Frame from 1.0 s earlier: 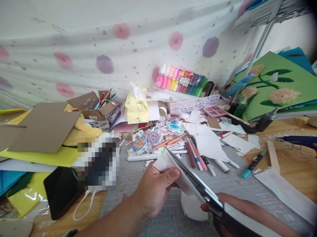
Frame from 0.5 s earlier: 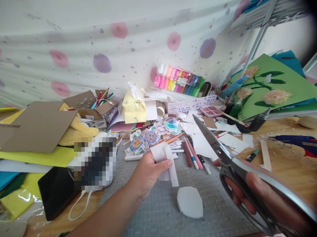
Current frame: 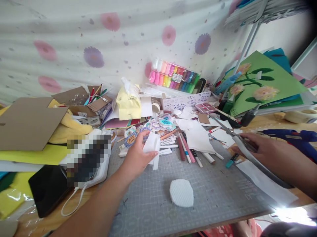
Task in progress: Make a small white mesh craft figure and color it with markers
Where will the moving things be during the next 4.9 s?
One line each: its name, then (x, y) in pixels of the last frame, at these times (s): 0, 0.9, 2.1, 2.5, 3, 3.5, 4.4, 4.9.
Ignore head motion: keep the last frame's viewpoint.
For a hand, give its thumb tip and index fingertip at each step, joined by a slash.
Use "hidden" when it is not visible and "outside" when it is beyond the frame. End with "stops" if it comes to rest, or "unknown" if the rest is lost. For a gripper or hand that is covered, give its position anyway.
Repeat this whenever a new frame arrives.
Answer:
narrow white mesh strip: (157, 158) (174, 156) (177, 147) (195, 140) (179, 163) (186, 161) (187, 161) (192, 163)
wider white mesh piece: (150, 144) (170, 159) (173, 153) (159, 142) stops
left hand: (155, 151)/(150, 133) (167, 161)/(166, 165) (167, 154)/(166, 158) (151, 147)/(157, 139) (176, 167)/(167, 177) (171, 162)/(172, 175) (171, 163)/(173, 173) (179, 176)/(176, 170)
right hand: (234, 144)/(237, 139) (229, 143)/(227, 132) (188, 138)/(188, 143) (200, 134)/(201, 140) (194, 159)/(197, 167) (205, 153)/(213, 167) (205, 154)/(212, 165) (210, 161)/(212, 165)

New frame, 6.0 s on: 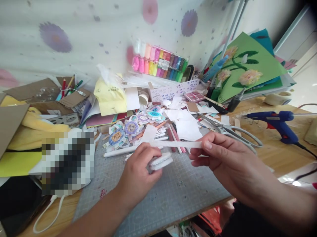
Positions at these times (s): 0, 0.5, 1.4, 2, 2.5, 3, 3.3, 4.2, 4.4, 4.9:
round white mesh pad: (160, 161) (152, 155) (155, 155) (180, 197) (155, 156) (159, 157) (157, 158) (159, 164) stops
narrow white mesh strip: (178, 144) (172, 155) (181, 157) (182, 169) (159, 170) hidden hidden hidden hidden hidden
blue hot glue gun: (276, 122) (276, 122) (276, 122) (276, 122) (276, 122) (303, 107) (246, 151) (221, 175) (224, 179) (228, 189)
left hand: (154, 164)/(162, 159) (151, 156)/(154, 152) (161, 161)/(157, 152) (185, 205)/(178, 194) (157, 160)/(154, 149) (158, 158)/(161, 154) (155, 158)/(161, 153) (164, 164)/(166, 157) (166, 164)/(166, 157) (166, 165)/(165, 157)
right hand: (201, 142)/(203, 150) (183, 163)/(183, 160) (177, 154)/(181, 143) (178, 172)/(173, 146) (306, 110)/(311, 106) (284, 118)/(287, 119) (229, 165)/(225, 154) (205, 178)/(202, 179) (208, 181)/(207, 180) (210, 181)/(206, 177)

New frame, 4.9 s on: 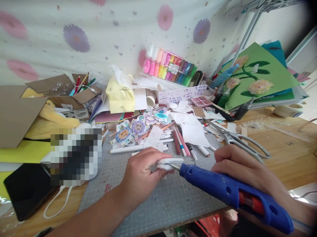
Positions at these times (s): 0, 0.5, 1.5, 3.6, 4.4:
round white mesh pad: (168, 163) (167, 162) (166, 163) (172, 170) (172, 170)
blue hot glue gun: (235, 194) (245, 177) (253, 188) (289, 136) (289, 136)
left hand: (173, 166)/(172, 158) (173, 166)/(171, 157) (173, 169)/(172, 158) (177, 176)/(180, 167) (172, 171)/(180, 165)
right hand: (218, 185)/(213, 181) (221, 179)/(218, 174) (228, 186)/(218, 179) outside (199, 146)/(202, 141)

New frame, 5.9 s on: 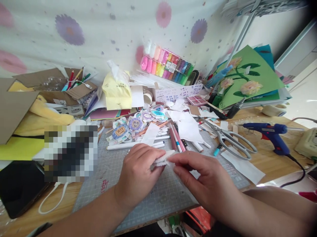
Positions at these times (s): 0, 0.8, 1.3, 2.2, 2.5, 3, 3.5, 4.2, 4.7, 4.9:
round white mesh pad: (162, 159) (164, 158) (168, 162) (167, 163) (160, 152) (156, 150) (136, 132) (152, 144) (163, 154) (164, 158)
narrow white mesh strip: (169, 159) (176, 162) (175, 145) (169, 146) (156, 129) (152, 134) (125, 116) (146, 129) (159, 141) (160, 143)
thin blue paintbrush: hidden hidden hidden hidden hidden hidden hidden (213, 137) (226, 133) (226, 137)
left hand: (162, 161)/(167, 156) (167, 160)/(164, 158) (173, 170)/(167, 164) (174, 167)/(168, 161) (165, 153)/(163, 142) (161, 148)/(151, 132) (141, 128)/(134, 115) (157, 142)/(152, 131) (169, 159)/(165, 152) (171, 162)/(169, 155)
right hand: (174, 170)/(166, 164) (178, 174)/(184, 178) (179, 152)/(185, 156) (196, 143)/(196, 149) (228, 136)/(223, 138) (220, 138)/(215, 140) (199, 127)/(199, 125) (211, 141)/(207, 138) (203, 144)/(200, 145) (208, 145)/(204, 144)

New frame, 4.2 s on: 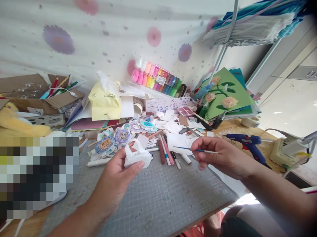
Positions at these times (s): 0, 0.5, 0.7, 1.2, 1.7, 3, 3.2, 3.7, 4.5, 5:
round white mesh pad: (138, 159) (149, 171) (151, 176) (152, 180) (152, 183) (157, 189) (159, 190) (153, 189) (154, 191) (152, 197)
narrow white mesh strip: (133, 144) (146, 156) (147, 158) (153, 162) (154, 161) (168, 188) (169, 190) (162, 174) (161, 168) (158, 174)
thin blue paintbrush: (198, 151) (208, 149) (207, 154) (205, 161) (208, 154) (195, 167) (192, 166) (198, 140) (169, 149) (164, 156)
left hand: (144, 157)/(140, 145) (155, 177)/(152, 168) (158, 180)/(156, 171) (160, 184)/(158, 174) (161, 185)/(159, 177) (163, 191)/(163, 180) (166, 195)/(165, 183) (160, 187)/(153, 197) (162, 184)/(157, 185) (159, 183)/(151, 195)
right hand: (196, 155)/(193, 151) (188, 159)/(185, 161) (191, 163)/(188, 161) (179, 171)/(178, 173) (181, 165)/(182, 168) (169, 181)/(168, 184) (168, 180)/(167, 184) (184, 148)/(178, 153) (161, 168)/(160, 164) (158, 173)/(163, 177)

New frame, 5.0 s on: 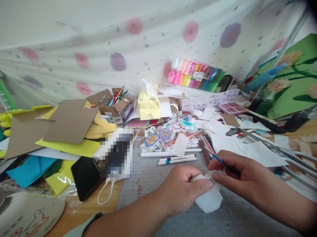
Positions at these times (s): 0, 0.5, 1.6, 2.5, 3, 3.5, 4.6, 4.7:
round white mesh pad: (208, 196) (204, 185) (203, 181) (201, 175) (204, 179) (202, 180) (202, 185) (203, 185)
narrow white mesh strip: (212, 174) (209, 165) (207, 162) (199, 154) (203, 159) (202, 161) (206, 172) (207, 172)
thin blue paintbrush: (216, 157) (221, 148) (224, 149) (287, 160) (280, 165) (259, 158) (257, 161) (252, 161)
left hand: (216, 183)/(206, 193) (210, 172)/(205, 185) (210, 175)/(206, 172) (208, 169)/(205, 164) (210, 173)/(207, 169) (210, 172)/(206, 171) (213, 183)/(207, 182) (214, 185)/(209, 184)
right hand: (212, 174)/(216, 179) (216, 162)/(215, 164) (213, 171)/(206, 154) (252, 163)/(243, 165) (243, 168)/(237, 177) (230, 163)/(230, 173) (222, 167)/(220, 176) (222, 168)/(220, 176)

